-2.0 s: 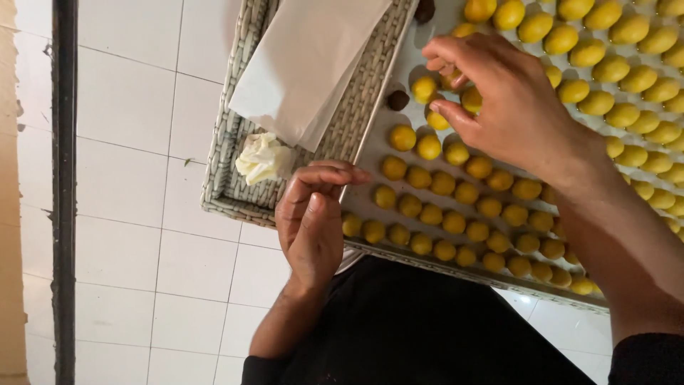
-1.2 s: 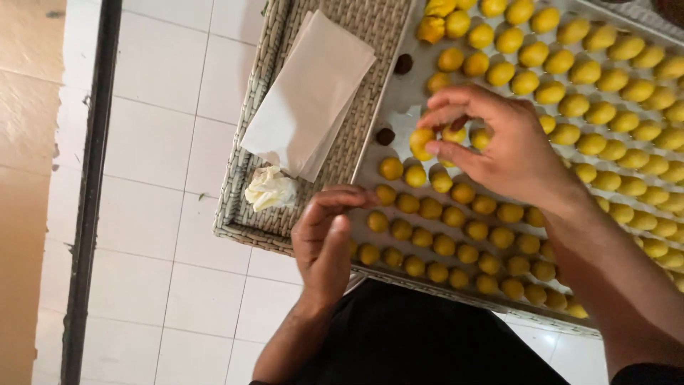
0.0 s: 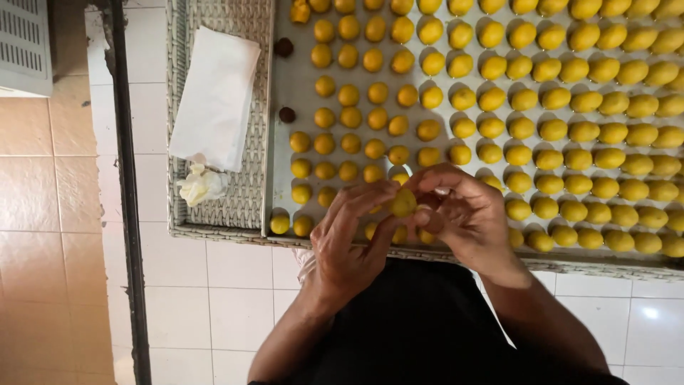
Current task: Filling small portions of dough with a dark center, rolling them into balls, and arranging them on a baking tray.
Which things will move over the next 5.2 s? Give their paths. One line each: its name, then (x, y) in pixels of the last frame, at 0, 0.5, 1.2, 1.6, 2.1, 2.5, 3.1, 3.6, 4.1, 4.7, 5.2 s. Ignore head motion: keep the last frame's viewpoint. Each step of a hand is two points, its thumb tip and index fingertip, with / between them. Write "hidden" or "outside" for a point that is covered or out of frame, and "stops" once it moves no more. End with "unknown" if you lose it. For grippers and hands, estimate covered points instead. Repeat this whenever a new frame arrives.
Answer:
yellow dough ball: (403, 202) (381, 207) (359, 206) (364, 208) (365, 207) (365, 208) (366, 207) (367, 205) (369, 204) (375, 208) (375, 211)
left hand: (402, 211)/(392, 192) (380, 219)/(366, 197) (345, 212)/(356, 186) (357, 214)/(363, 191) (363, 218)/(357, 195) (363, 218)/(359, 196) (364, 218)/(361, 196) (362, 215)/(367, 187) (370, 211)/(379, 185) (386, 216)/(392, 209) (383, 211)/(396, 209)
right hand: (415, 214)/(420, 186) (398, 215)/(401, 198) (379, 220)/(397, 202) (367, 226)/(395, 211) (369, 211)/(393, 214) (381, 214)/(401, 205) (380, 216)/(402, 203) (378, 211)/(398, 208) (382, 205)/(395, 211) (393, 215)/(391, 215) (391, 213)/(385, 215)

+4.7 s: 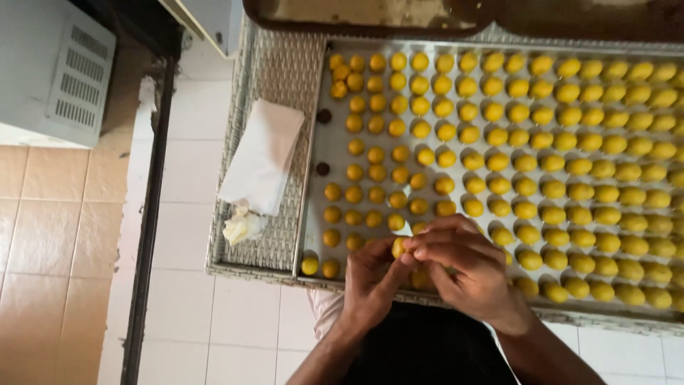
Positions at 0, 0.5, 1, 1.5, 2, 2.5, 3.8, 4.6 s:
yellow dough ball: (401, 248) (401, 250) (399, 251) (396, 245) (400, 256) (400, 261) (395, 261) (406, 255)
left hand: (410, 256)/(414, 252) (408, 252)/(418, 252) (404, 254)/(416, 252) (403, 251)/(410, 241) (408, 262)/(393, 242) (408, 262)/(399, 243) (401, 269)/(397, 244) (401, 260)/(404, 239)
right hand: (418, 252)/(417, 252) (416, 251)/(413, 252) (413, 253)/(415, 245) (419, 248)/(422, 243) (427, 251)/(441, 245) (412, 258)/(424, 251) (412, 264)/(429, 266) (409, 264)/(427, 264)

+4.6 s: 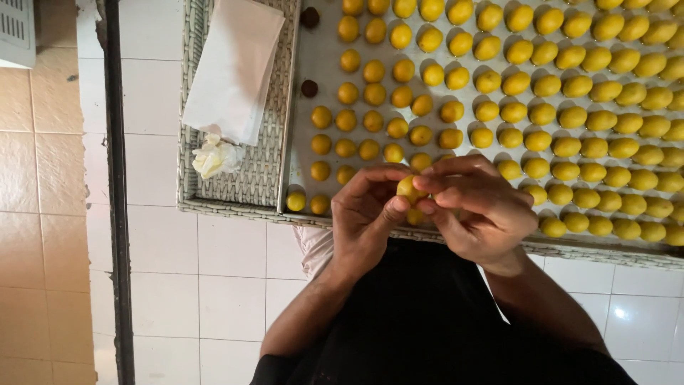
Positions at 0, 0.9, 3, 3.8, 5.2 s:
left hand: (406, 195)/(408, 171) (396, 188)/(403, 173) (322, 179)/(362, 149) (336, 187)/(319, 174) (281, 181)/(354, 129)
right hand: (414, 200)/(436, 199) (426, 207)/(452, 179) (376, 227)/(341, 176) (368, 255)/(343, 217) (365, 267)/(340, 227)

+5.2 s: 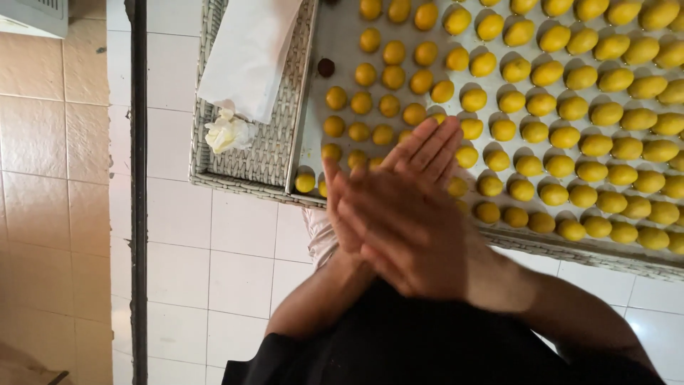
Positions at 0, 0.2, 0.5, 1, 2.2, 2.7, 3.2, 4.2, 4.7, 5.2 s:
yellow dough ball: hidden (348, 202) (356, 201) (370, 204) hidden (383, 192) (429, 199) (312, 154) stops
left hand: (286, 156)/(365, 108) (266, 155)/(351, 102) (276, 160)/(362, 104) (306, 149)/(391, 118) (318, 164)/(355, 127) (345, 148)/(419, 136) (403, 192)/(454, 175) (223, 189)/(245, 171) (296, 172)/(289, 156) (299, 167)/(292, 146)
right hand: (364, 250)/(341, 208) (369, 255)/(348, 208) (375, 245)/(353, 203) (399, 216)/(380, 185) (364, 219)/(344, 183) (459, 224)/(422, 168) (477, 184)/(438, 158) (322, 164)/(297, 130) (356, 139)/(342, 108) (332, 73)/(306, 60)

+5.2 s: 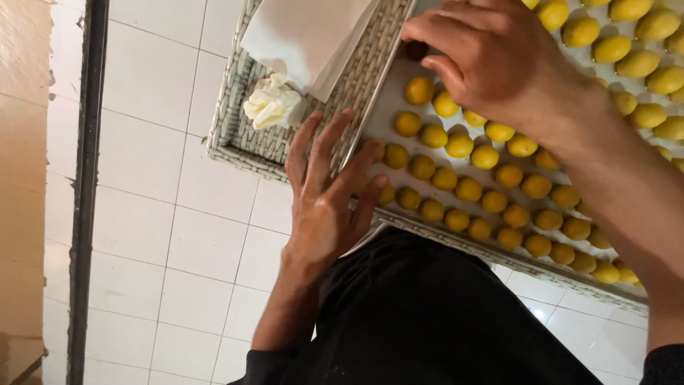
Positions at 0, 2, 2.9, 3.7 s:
lumpy yellow dough piece: hidden outside (555, 224) (591, 237)
left hand: (379, 171)/(377, 145) (458, 180)/(464, 142) (557, 237)/(558, 205) (582, 246)/(578, 228)
right hand: (428, 57)/(409, 34) (667, 56)/outside (588, 243)/(609, 222) (576, 244)/(595, 220)

